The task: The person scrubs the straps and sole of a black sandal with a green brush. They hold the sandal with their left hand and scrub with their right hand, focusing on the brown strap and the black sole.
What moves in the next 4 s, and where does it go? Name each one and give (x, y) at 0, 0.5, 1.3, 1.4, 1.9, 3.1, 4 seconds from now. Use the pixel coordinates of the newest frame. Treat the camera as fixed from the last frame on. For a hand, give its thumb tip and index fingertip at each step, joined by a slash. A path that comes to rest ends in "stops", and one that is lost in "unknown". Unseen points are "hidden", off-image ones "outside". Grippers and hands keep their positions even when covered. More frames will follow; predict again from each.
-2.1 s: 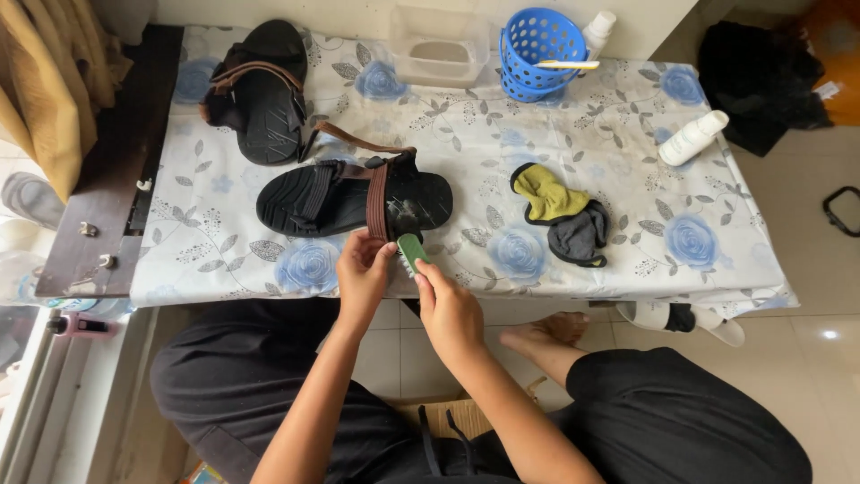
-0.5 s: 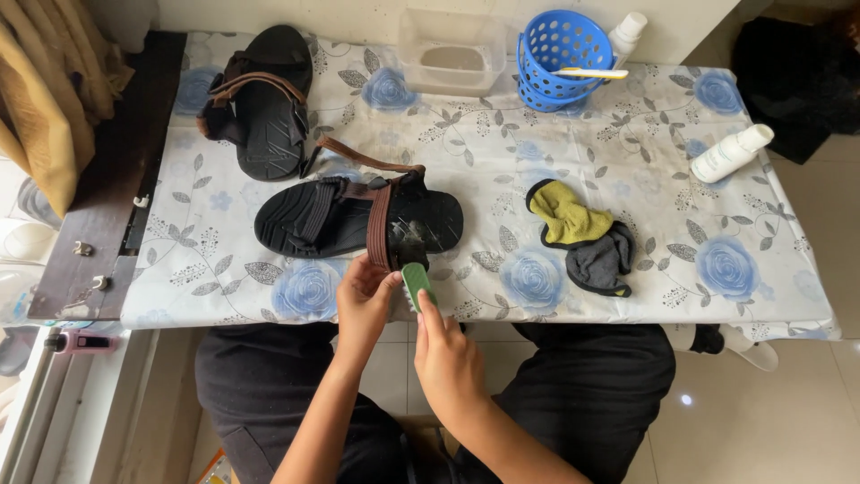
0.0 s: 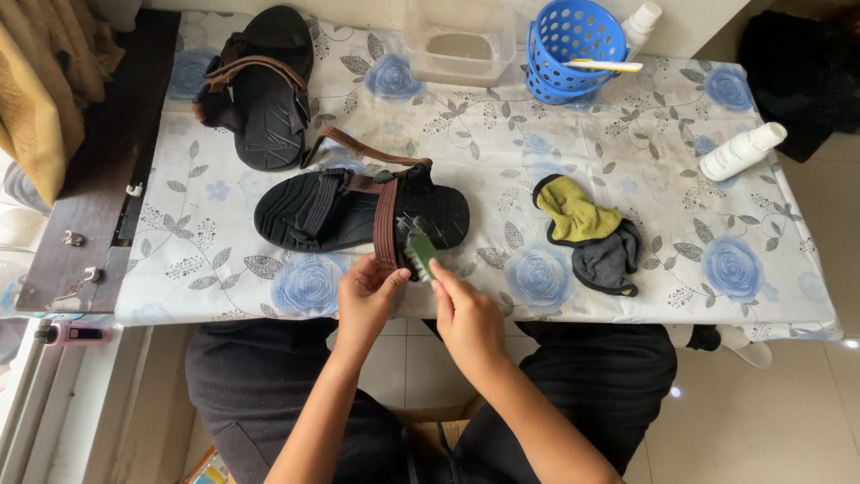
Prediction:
green scrub brush: (423, 255) (437, 248) (422, 254) (428, 227) (421, 241) (419, 237) (405, 268)
left hand: (408, 270)/(397, 257) (409, 269)/(394, 253) (398, 256)/(388, 245) (398, 256)/(389, 246) (398, 255)/(388, 244) (401, 260)/(391, 250) (390, 268)/(385, 258)
right hand: (436, 284)/(429, 259) (444, 278)/(440, 254) (422, 288)/(426, 259) (425, 266)/(431, 240) (419, 287)/(424, 257) (419, 275)/(420, 245) (414, 300)/(408, 269)

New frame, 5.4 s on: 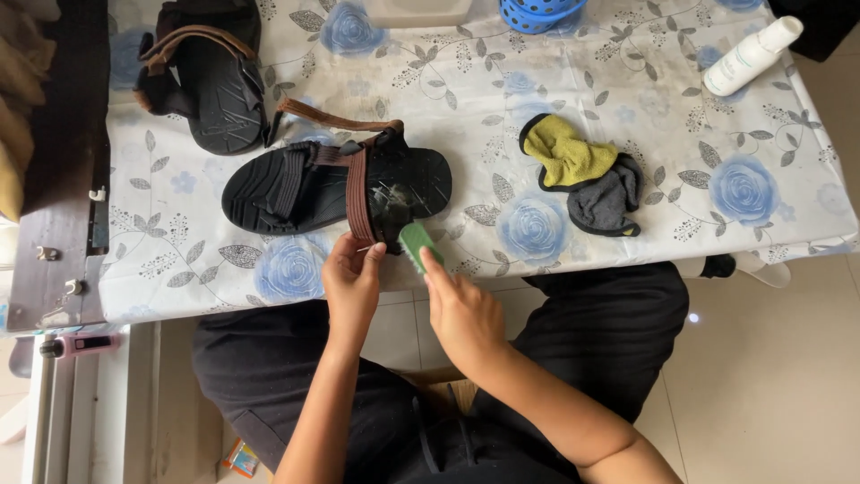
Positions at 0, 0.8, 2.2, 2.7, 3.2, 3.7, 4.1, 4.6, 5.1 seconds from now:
green scrub brush: (419, 247) (406, 267) (406, 262) (402, 259) (415, 247) (413, 228) (410, 247) (439, 250) (410, 212)
right hand: (426, 279)/(418, 245) (416, 298)/(408, 264) (421, 299)/(407, 261) (412, 296)/(406, 256) (421, 284)/(413, 247) (419, 264)/(413, 226) (421, 283)/(414, 246) (457, 285)/(453, 244) (431, 233)/(417, 201)

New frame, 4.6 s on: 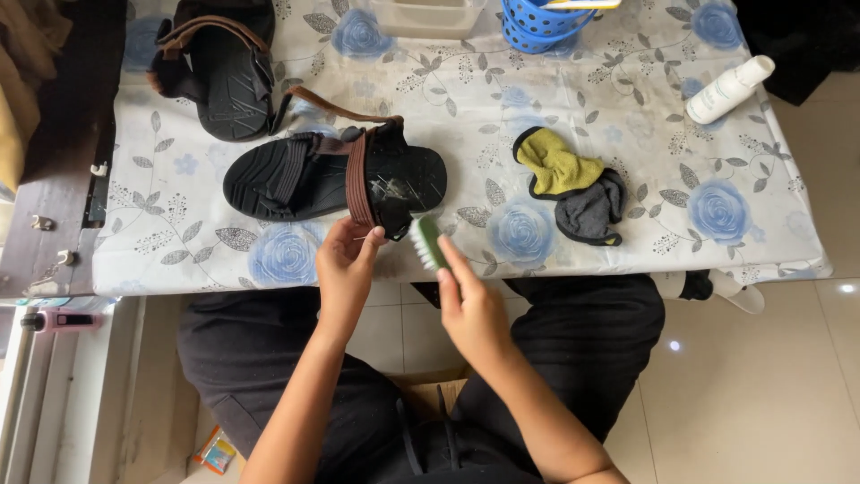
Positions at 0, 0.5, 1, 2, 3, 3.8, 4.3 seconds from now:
green scrub brush: (429, 242) (404, 205) (387, 222) (401, 249) (400, 231) (402, 243) (405, 225)
right hand: (444, 276)/(443, 237) (422, 226)/(411, 195) (403, 251)/(401, 215) (408, 276)/(410, 238) (404, 260)/(410, 222) (409, 280)/(409, 235) (410, 268)/(410, 219)

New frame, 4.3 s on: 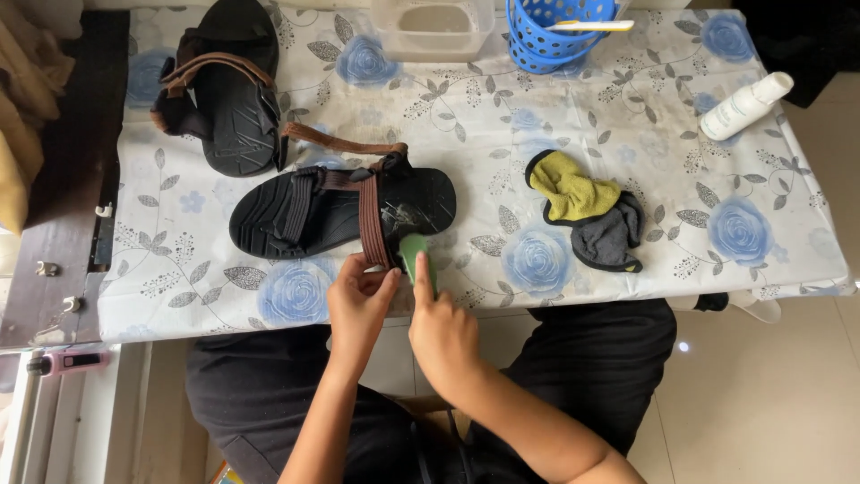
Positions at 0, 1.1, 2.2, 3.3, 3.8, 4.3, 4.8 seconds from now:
green scrub brush: (415, 258) (404, 239) (406, 245) (410, 243) (410, 261) (413, 275) (412, 260)
right hand: (422, 302)/(421, 253) (408, 281)/(414, 244) (406, 281)/(407, 249) (409, 283)/(416, 246) (409, 296)/(417, 258) (414, 305)/(418, 269) (413, 292)/(417, 255)

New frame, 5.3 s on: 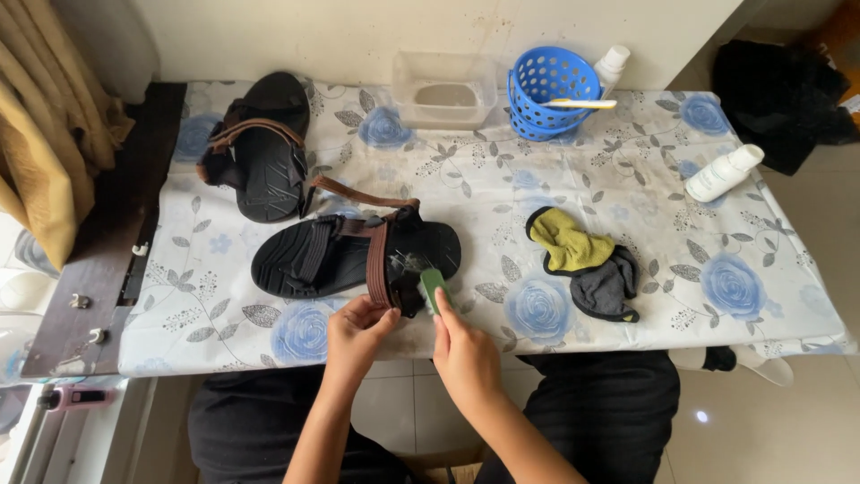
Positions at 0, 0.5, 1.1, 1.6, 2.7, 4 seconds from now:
green scrub brush: (434, 290) (421, 278) (408, 316) (410, 307) (419, 278) (408, 277)
right hand: (435, 326)/(436, 292) (424, 312)/(422, 279) (414, 348)/(406, 310) (411, 345)/(411, 309) (420, 315)/(420, 279) (407, 318)/(409, 280)

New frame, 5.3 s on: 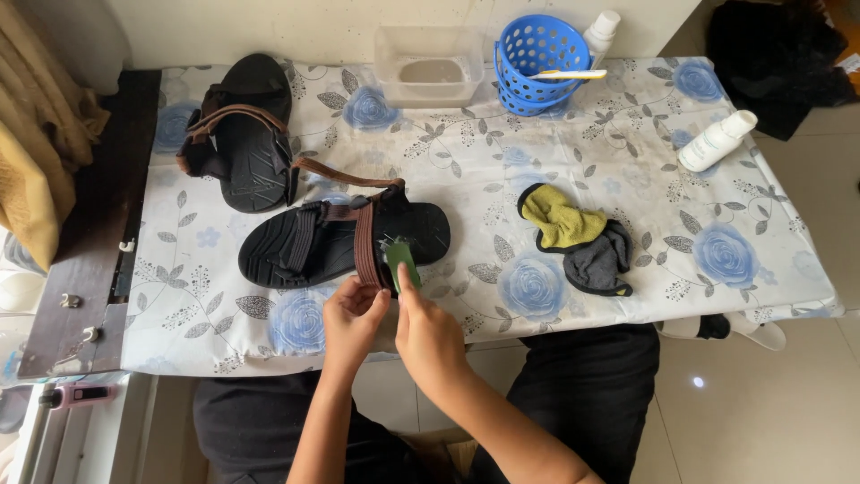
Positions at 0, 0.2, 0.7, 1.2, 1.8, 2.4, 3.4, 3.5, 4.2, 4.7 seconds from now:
green scrub brush: (400, 265) (413, 294) (407, 290) (417, 266) (421, 236) (488, 241) (404, 259) (399, 288) (405, 257) (397, 282)
right hand: (403, 307)/(403, 269) (415, 326)/(414, 288) (413, 325)/(408, 285) (419, 303)/(420, 264) (449, 255)/(428, 225) (484, 242)/(454, 240) (416, 291)/(411, 260) (416, 317)/(408, 283) (413, 287)/(406, 258) (411, 309)/(400, 281)

